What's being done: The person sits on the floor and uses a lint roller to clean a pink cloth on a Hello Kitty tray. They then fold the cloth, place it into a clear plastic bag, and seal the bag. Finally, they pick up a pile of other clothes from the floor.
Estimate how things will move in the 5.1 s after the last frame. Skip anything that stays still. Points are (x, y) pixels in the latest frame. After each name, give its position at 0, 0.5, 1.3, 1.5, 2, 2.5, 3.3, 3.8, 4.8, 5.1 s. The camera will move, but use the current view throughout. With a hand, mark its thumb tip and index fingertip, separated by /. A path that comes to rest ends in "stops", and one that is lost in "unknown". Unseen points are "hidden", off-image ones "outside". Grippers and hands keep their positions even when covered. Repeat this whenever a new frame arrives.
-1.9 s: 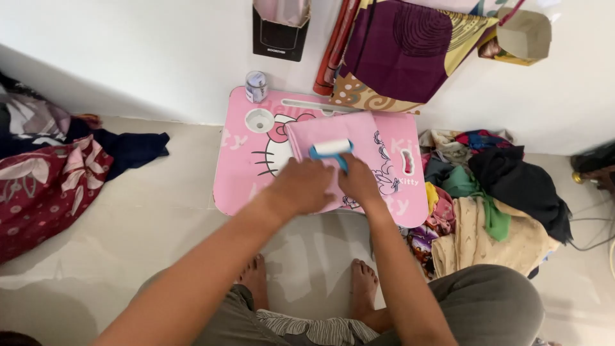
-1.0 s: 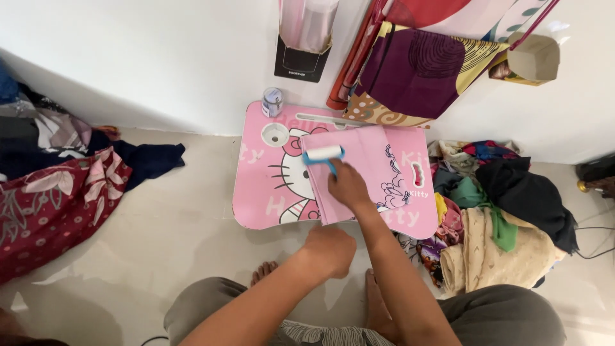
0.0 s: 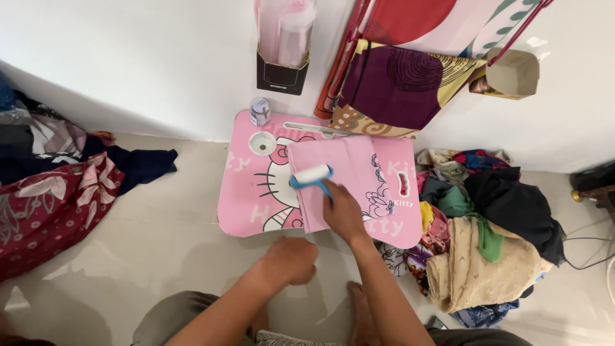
blue lint roller: (314, 179) (323, 180) (351, 183) (338, 151) (375, 208) (361, 146) (347, 169) (360, 209) (325, 221) (304, 164)
left hand: (303, 266)/(298, 265) (305, 253)/(300, 234) (307, 251)/(303, 233) (307, 248)/(309, 224) (300, 246)/(310, 221) (304, 245)/(304, 225) (304, 246)/(300, 226) (300, 247)/(298, 226) (292, 219)/(286, 202) (291, 219)/(285, 198)
right hand: (327, 199)/(325, 181) (331, 198)/(328, 184) (360, 202)/(358, 187) (346, 171)/(344, 155) (388, 227)/(385, 210) (372, 164)/(370, 148) (357, 188)/(354, 173) (367, 232)/(369, 212) (333, 246)/(331, 226) (305, 187)/(306, 169)

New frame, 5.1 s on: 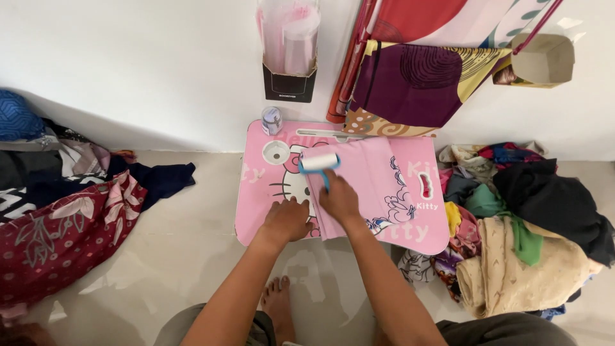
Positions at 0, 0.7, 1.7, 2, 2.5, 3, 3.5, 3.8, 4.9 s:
blue lint roller: (321, 167) (360, 225) (376, 186) (364, 159) (404, 181) (415, 203) outside (594, 75) (546, 125)
pink patterned cloth: (356, 187) (356, 187) (356, 187) (356, 187) (356, 187) (356, 187) (356, 187) (356, 187) (343, 184)
left hand: (310, 225)/(303, 203) (310, 222)/(302, 205) (330, 248)/(335, 223) (328, 246)/(329, 226) (331, 243)/(328, 226) (329, 242)/(328, 224) (329, 237)/(326, 226) (331, 234)/(327, 225) (324, 250)/(331, 213)
right hand: (323, 191)/(323, 172) (369, 249)/(366, 229) (384, 209)/(379, 191) (373, 180)/(365, 164) (415, 201)/(410, 185) (418, 229)/(416, 209) (591, 123)/(614, 99) (557, 107)/(570, 86) (341, 236)/(334, 215)

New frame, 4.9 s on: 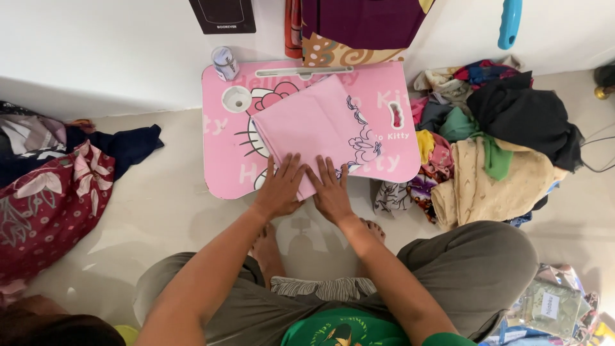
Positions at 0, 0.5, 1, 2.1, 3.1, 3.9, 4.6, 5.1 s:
pink patterned cloth: (315, 135) (325, 143) (328, 146) (328, 149) (321, 143) (319, 129) (317, 137) (317, 140)
left hand: (299, 202)/(303, 165) (288, 186)/(294, 160) (285, 169)/(286, 160) (292, 158)/(290, 136) (275, 194)/(294, 162) (274, 131)/(272, 129) (270, 133)/(265, 131) (270, 142)/(265, 133)
right hand: (316, 188)/(306, 167) (357, 180)/(351, 173) (369, 161)/(365, 169) (370, 141)/(376, 124) (374, 183)/(355, 161) (369, 126)/(369, 125) (362, 129)/(364, 130) (364, 130)/(366, 130)

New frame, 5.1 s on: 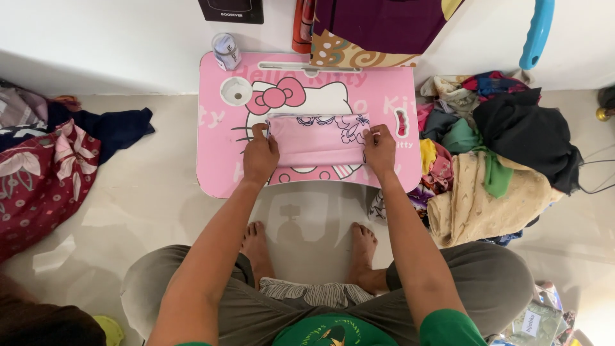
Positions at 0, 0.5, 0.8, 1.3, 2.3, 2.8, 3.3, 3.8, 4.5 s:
blue lint roller: (540, 27) (540, 27) (540, 27) (540, 27) (540, 27) (540, 27) (556, 6) (310, 131) (329, 144)
pink patterned cloth: (318, 139) (318, 139) (316, 137) (316, 137) (316, 134) (307, 134) stops
left hand: (269, 139)/(265, 129) (271, 135)/(267, 122) (300, 139)/(296, 118) (307, 143)/(297, 115) (292, 131)/(278, 102) (296, 153)/(286, 123) (328, 215)/(330, 182) (331, 202)/(334, 185) (343, 213)/(353, 199)
right hand: (367, 132)/(369, 132) (365, 137)/(370, 134) (340, 135)/(346, 117) (325, 142)/(336, 116) (338, 161)/(354, 141) (516, 74)/(571, 55) (525, 65)/(569, 41) (340, 150)/(330, 130) (360, 161)/(351, 140)

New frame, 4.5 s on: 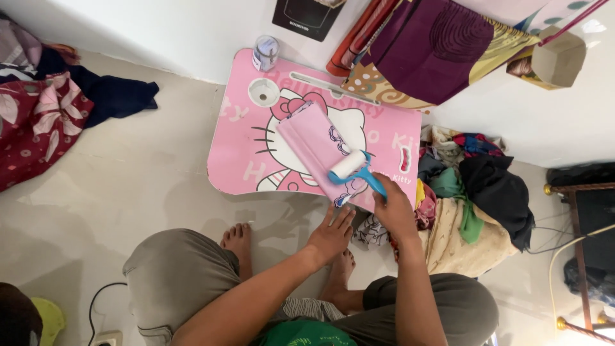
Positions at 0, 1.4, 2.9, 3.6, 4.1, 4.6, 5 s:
blue lint roller: (353, 171) (330, 130) (346, 147) (333, 136) (317, 121) (306, 128) (340, 142)
left hand: (337, 238)/(349, 226) (339, 233)/(345, 220) (342, 240)/(347, 218) (344, 240)/(347, 219) (345, 240)/(351, 218) (340, 236)/(344, 225) (337, 234)/(337, 220)
right hand: (377, 195)/(373, 173) (351, 153)/(346, 134) (354, 170)/(357, 150) (343, 156)/(344, 136) (328, 142)/(328, 124) (315, 152)/(316, 132) (351, 165)/(352, 147)

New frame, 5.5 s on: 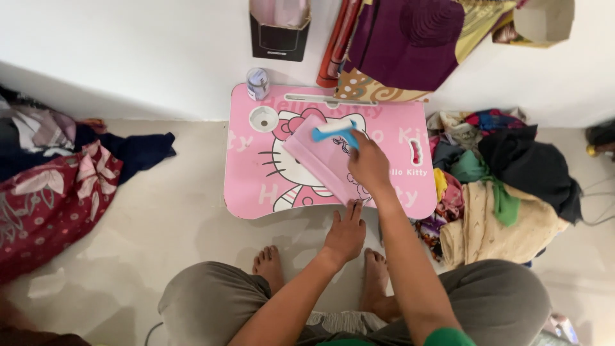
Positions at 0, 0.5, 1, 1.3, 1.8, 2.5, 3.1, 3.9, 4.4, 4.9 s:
blue lint roller: (337, 132) (329, 124) (348, 143) (358, 141) (355, 143) (376, 159) (374, 173) (305, 127) (320, 122) (375, 165)
left hand: (360, 239)/(356, 223) (357, 237)/(356, 223) (355, 235)/(355, 224) (356, 235)/(355, 224) (355, 236)/(354, 224) (355, 238)/(357, 221) (361, 257)/(366, 242) (357, 230)/(363, 209) stops
right hand: (355, 151)/(353, 133) (345, 139)/(342, 124) (366, 164)/(361, 147) (375, 163)/(370, 144) (371, 160)/(369, 143) (389, 184)/(387, 165) (394, 195)/(386, 177) (325, 143)/(318, 126) (340, 139)/(334, 122) (402, 183)/(392, 165)

